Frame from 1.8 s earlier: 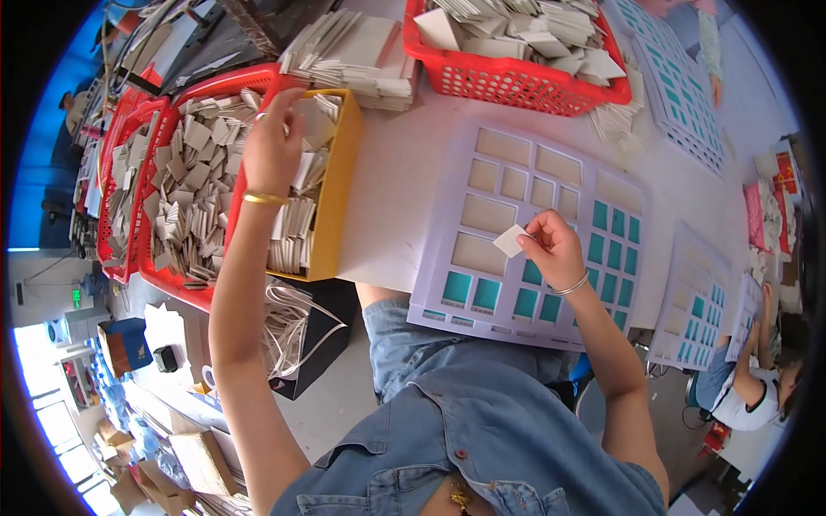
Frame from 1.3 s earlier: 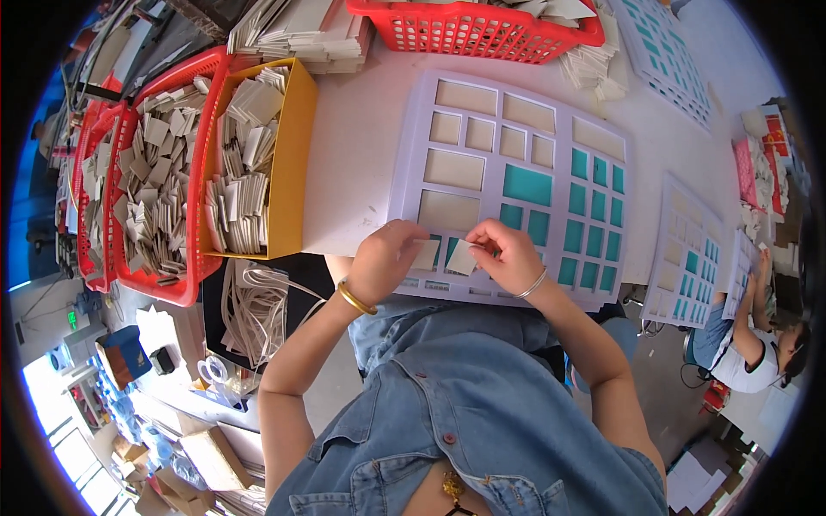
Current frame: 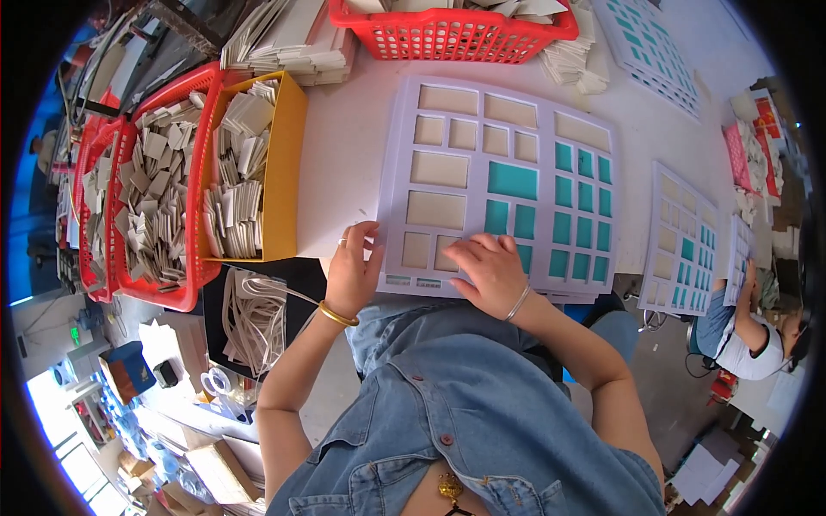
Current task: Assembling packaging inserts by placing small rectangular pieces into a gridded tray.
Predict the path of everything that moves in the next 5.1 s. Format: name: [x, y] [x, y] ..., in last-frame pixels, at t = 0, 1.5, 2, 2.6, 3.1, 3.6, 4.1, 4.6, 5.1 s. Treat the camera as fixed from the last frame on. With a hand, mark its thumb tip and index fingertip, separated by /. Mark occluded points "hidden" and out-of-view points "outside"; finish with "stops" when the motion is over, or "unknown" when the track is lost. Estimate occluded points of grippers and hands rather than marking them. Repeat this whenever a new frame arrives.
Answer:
lavender gridded tray: [503, 187] [689, 247] stops
long cardboard strip: hidden hidden hidden [290, 27] outside [582, 135] [566, 137] stops
left hand: [378, 250]/[375, 226] [411, 180]/[409, 172] [315, 73]/[316, 52] [217, 52]/[214, 46] [255, 75]/[254, 67] [386, 217]/[378, 177] [385, 202]/[380, 159] [529, 122]/[540, 113] [564, 20]/[577, 20]
right hand: [460, 280]/[450, 260] [702, 302]/[707, 307] [593, 99]/[593, 88] [300, 52]/[306, 33] outside [605, 144]/[604, 145] [587, 150]/[588, 149] [593, 98]/[598, 96] [576, 81]/[577, 68]

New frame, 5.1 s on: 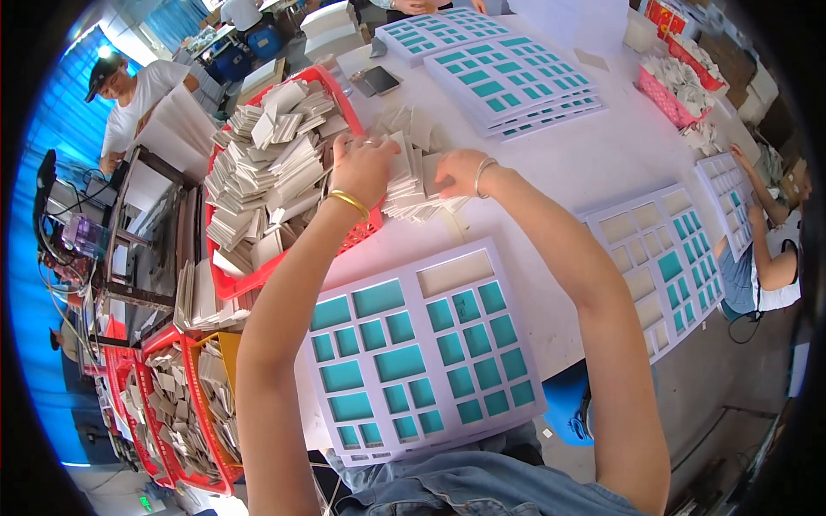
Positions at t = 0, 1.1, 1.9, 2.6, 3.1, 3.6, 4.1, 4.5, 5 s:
rectangular cardboard piece: hidden [408, 147] [305, 325] [304, 359] [301, 371] [301, 398] [325, 428] [319, 427] [316, 423]
stack of rectangular cardboard pieces: hidden hidden [420, 140] [431, 152] [418, 152] [441, 159] [272, 341] [263, 352] [269, 356]
left hand: [383, 163]/[394, 150] [384, 149]/[388, 138] [289, 340]/[279, 328] [290, 371]/[278, 360] [288, 385]/[277, 376] [291, 410]/[277, 402] [314, 437]/[302, 432] [309, 436]/[298, 431] [306, 432]/[294, 426]
right hand: [445, 198]/[441, 181] [448, 198]/[441, 185] [419, 147]/[436, 139] [413, 154]/[442, 157] [396, 150]/[408, 161] [445, 160]/[450, 160] [268, 347]/[290, 341] [278, 363]/[267, 338] [269, 368]/[269, 358]

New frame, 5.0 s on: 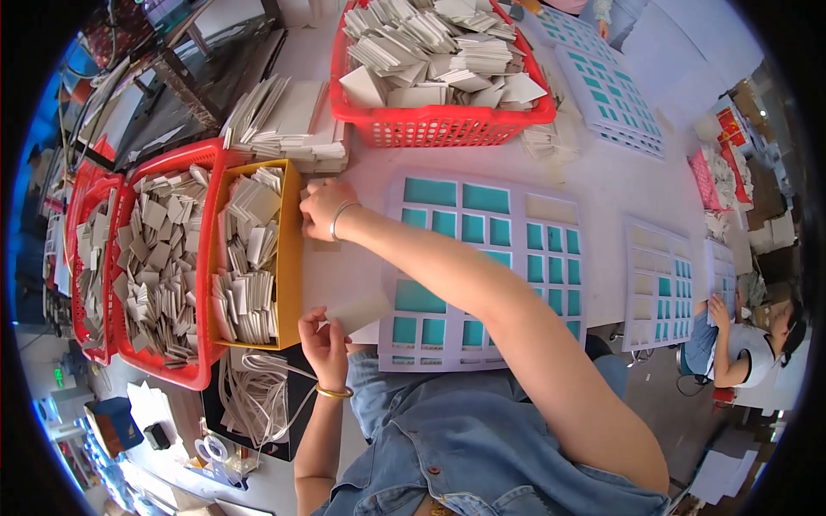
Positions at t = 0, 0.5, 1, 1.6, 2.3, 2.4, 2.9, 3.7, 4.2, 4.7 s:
rectangular cardboard piece: [357, 311] [398, 257] [427, 187] stops
rectangular cardboard piece: hidden [465, 176] [498, 197] [480, 199] [488, 194] hidden hidden hidden [486, 197] [486, 197]
small square cardboard piece: hidden hidden hidden hidden hidden hidden hidden [185, 207] [410, 219] [417, 223]
small square cardboard piece: hidden hidden hidden hidden hidden hidden hidden [233, 176] [456, 223] [445, 225]
left hand: [337, 320]/[324, 309] [367, 256]/[358, 241] [401, 175]/[400, 162] [408, 193]/[412, 181] [327, 232]/[332, 212] [241, 226]/[241, 217] [216, 242]/[201, 232] [179, 214]/[166, 201] [402, 207]/[404, 199] [411, 210]/[417, 206]
right hand: [311, 231]/[315, 220] [482, 158]/[481, 149] [516, 184]/[514, 180] [500, 201]/[499, 197] [502, 204]/[500, 204] [471, 188]/[473, 188] [202, 188]/[209, 181] [262, 148]/[261, 141] [462, 211]/[462, 206] [449, 216]/[447, 213]

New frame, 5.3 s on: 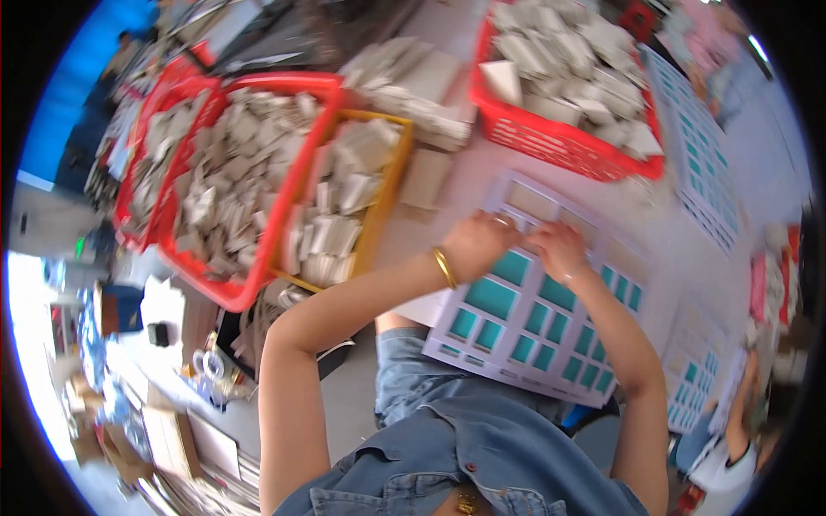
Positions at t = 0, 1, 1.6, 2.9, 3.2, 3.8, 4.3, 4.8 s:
small square cardboard piece: hidden hidden [428, 105] [573, 264] [573, 265] [581, 265] stops
wide rectangular cardboard piece: hidden hidden hidden [636, 137] [636, 137] [641, 142] [688, 214] [582, 269]
left hand: [496, 246]/[513, 240] [250, 167]/[250, 154] [245, 139]/[242, 136] [548, 239]/[553, 238] [532, 250]/[548, 252] [582, 113]/[581, 105] [612, 111]/[612, 110] [558, 173]/[557, 161]
right hand: [545, 249]/[533, 244] [306, 145]/[296, 137] [432, 103]/[434, 96] [575, 260]/[578, 252] [573, 265]/[576, 265] [654, 144]/[660, 141] [692, 229]/[692, 223] [599, 281]/[600, 269]

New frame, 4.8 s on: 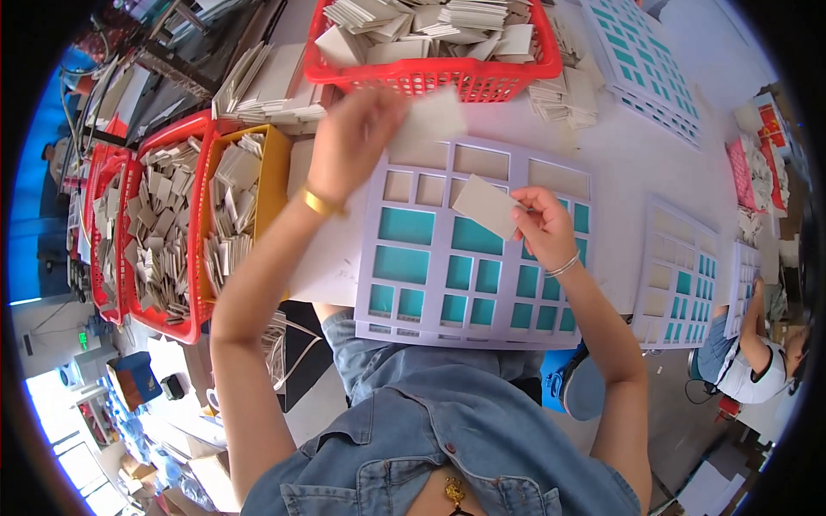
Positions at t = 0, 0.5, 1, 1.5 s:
wide rectangular cardboard piece: [487, 206] [422, 219] [409, 225] [403, 225]
wide rectangular cardboard piece: [429, 119] [406, 264] stops
left hand: [398, 117]/[395, 105] [385, 255]/[393, 247] [384, 268]/[390, 258] [274, 268]/[272, 264]
right hand: [515, 212]/[513, 198] [442, 213]/[441, 204] [433, 214]/[429, 209] [421, 229]/[419, 228]

